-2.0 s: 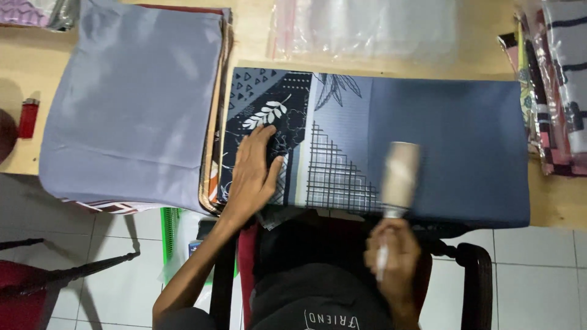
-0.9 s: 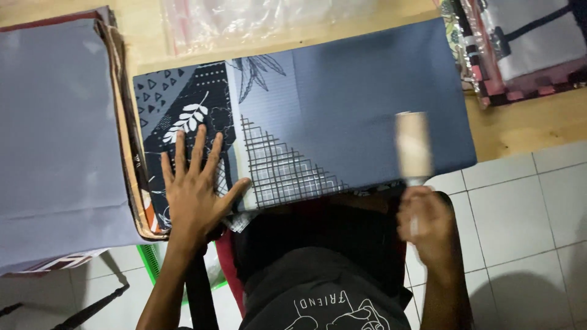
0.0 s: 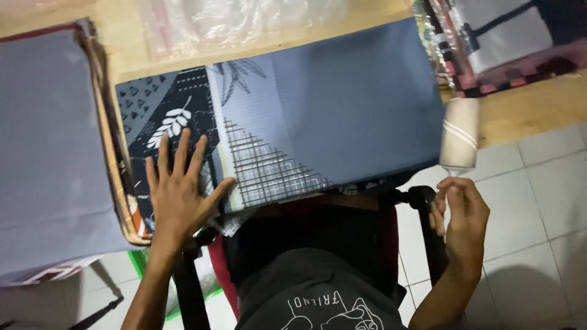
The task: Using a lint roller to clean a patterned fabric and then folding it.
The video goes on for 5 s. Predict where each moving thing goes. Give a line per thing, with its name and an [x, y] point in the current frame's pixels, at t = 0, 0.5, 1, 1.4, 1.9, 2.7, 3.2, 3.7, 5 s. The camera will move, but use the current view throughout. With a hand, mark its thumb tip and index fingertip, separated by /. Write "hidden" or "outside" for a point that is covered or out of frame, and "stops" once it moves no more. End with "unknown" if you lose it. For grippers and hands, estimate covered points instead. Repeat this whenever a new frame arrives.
lint roller with white handle: [459, 145] [264, 131] [394, 69] [359, 57] [328, 98] [495, 138] [503, 144] [498, 144] [402, 155]
left hand: [233, 181]/[204, 136] [226, 89]/[229, 75] [232, 89]/[231, 68] [233, 92]/[231, 69] [241, 98]/[233, 65] [351, 81]/[367, 59] [418, 37]/[420, 35] [419, 24]/[410, 32] [343, 119]/[343, 75]
right hand: [450, 184]/[437, 190] [286, 165]/[287, 153] [393, 108]/[401, 98] [367, 92]/[371, 79] [343, 134]/[346, 117] [449, 155]/[451, 156] [454, 155]/[452, 154] [451, 156]/[451, 156] [405, 196]/[409, 190]

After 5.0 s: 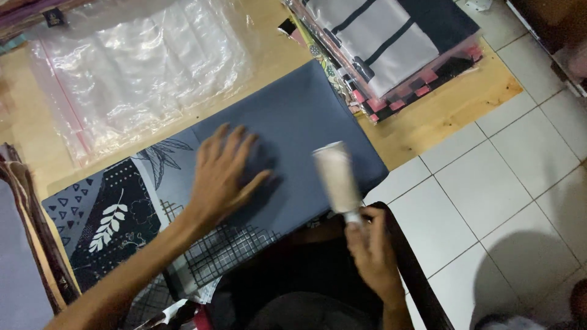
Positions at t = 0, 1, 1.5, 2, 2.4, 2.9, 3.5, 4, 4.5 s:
lint roller with white handle: [341, 186] [368, 150] [356, 150] [344, 160] [339, 168] [372, 165] [346, 175] [245, 164] [132, 203]
left hand: [270, 175]/[258, 135] [240, 202]/[220, 153] [240, 202]/[220, 154] [239, 203]/[218, 154] [232, 197]/[217, 154] [228, 193]/[213, 155] [230, 191]/[217, 154] [241, 266]/[233, 226] [194, 310]/[176, 275]
right hand: [353, 226]/[358, 217] [381, 176]/[389, 175] [369, 181]/[377, 175] [361, 189]/[368, 182] [350, 218]/[362, 206] [379, 203]/[383, 196] [359, 227]/[347, 216] [283, 192]/[279, 166] [171, 187]/[152, 184]

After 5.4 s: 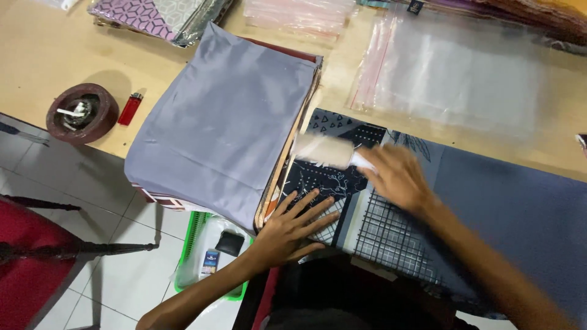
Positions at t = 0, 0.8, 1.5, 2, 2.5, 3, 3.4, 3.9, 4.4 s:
lint roller with white handle: [332, 153] [329, 164] [331, 152] [314, 222] [331, 218] [486, 260] [399, 248] [491, 283] [419, 265]
left hand: [327, 247]/[340, 215] [322, 251]/[333, 215] [357, 126]/[347, 134] [359, 133]/[356, 134] [333, 181]/[338, 166] [351, 194]/[349, 172] [356, 202]/[355, 169] [362, 291]/[360, 282] [302, 269]/[299, 271]
right hand: [364, 166]/[357, 155] [365, 173]/[359, 161] [362, 164]/[357, 153] [351, 258]/[347, 238] [329, 261]/[320, 269] [459, 299]/[445, 301] [397, 299]/[388, 299] outside [418, 316]/[404, 321]

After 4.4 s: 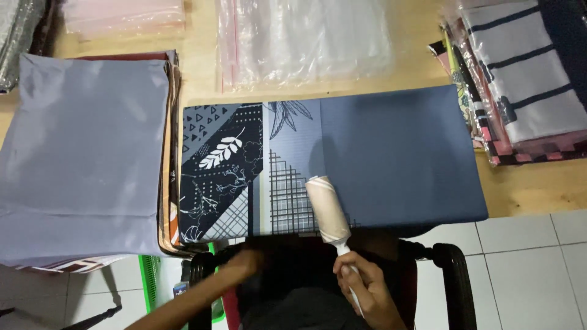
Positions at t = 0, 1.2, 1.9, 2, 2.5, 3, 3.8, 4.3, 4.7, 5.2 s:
lint roller with white handle: [332, 220] [356, 213] [347, 130] [358, 124] [358, 122] [420, 108] [351, 158] [366, 167] [449, 164] [423, 188]
left hand: [264, 263]/[262, 266] [260, 202]/[253, 165] [314, 139]/[316, 107] [313, 135]/[315, 104] [312, 136]/[315, 103] [312, 136]/[315, 102] [314, 163]/[319, 111] [315, 167]/[321, 113] [315, 168]/[322, 110] [313, 190]/[322, 119]
right hand: [343, 265]/[334, 275] [370, 260]/[361, 264] [359, 167]/[367, 152] [367, 160]/[374, 146] [373, 160]/[380, 143] [410, 148]/[421, 135] [361, 195]/[367, 180] [376, 210]/[386, 195] [437, 204]/[449, 195] [418, 232]/[432, 221]

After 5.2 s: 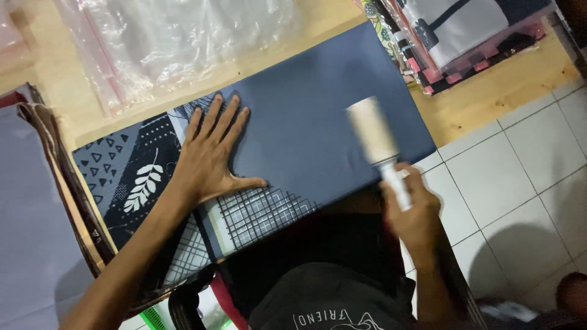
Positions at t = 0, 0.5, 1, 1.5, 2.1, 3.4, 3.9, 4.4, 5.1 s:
lint roller with white handle: [376, 140] [336, 184] [394, 131] [346, 55] [247, 115] [106, 141] [153, 206] [247, 199] [285, 197]
left hand: [267, 189]/[247, 106] [266, 188]/[248, 107] [258, 171]/[240, 102] [241, 146]/[224, 94] [287, 217]/[290, 174] [237, 276]/[210, 240] [126, 240]/[87, 204] [171, 219]/[147, 187] [189, 220]/[154, 185]
right hand: [384, 186]/[393, 171] [356, 227]/[362, 207] [401, 173]/[408, 162] [358, 97]/[362, 79] [287, 127]/[291, 116] [152, 132]/[141, 120] [216, 235]/[196, 237] [278, 255]/[268, 259] [317, 249]/[307, 250]

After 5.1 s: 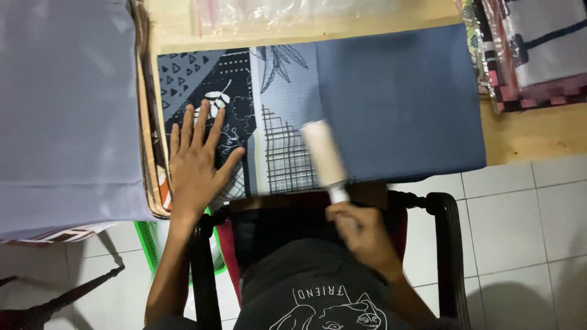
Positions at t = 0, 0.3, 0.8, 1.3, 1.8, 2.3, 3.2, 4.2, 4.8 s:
lint roller with white handle: [327, 163] [462, 150] [413, 152] [357, 164] [501, 136] [344, 80] [424, 48] [420, 49] [465, 53]
left hand: [242, 149]/[222, 107] [242, 150]/[222, 109] [246, 148]/[223, 107] [245, 150]/[223, 107] [244, 149]/[222, 110] [296, 100]/[295, 55] [295, 99]/[293, 50] [295, 103]/[299, 60] [292, 99]/[294, 52]
right hand: [341, 219]/[331, 217] [438, 198]/[424, 203] [413, 213]/[400, 208] [375, 218]/[366, 220] [476, 184]/[468, 173] [365, 123]/[355, 111] [415, 95]/[407, 90] [410, 96]/[400, 94] [454, 97]/[442, 89]

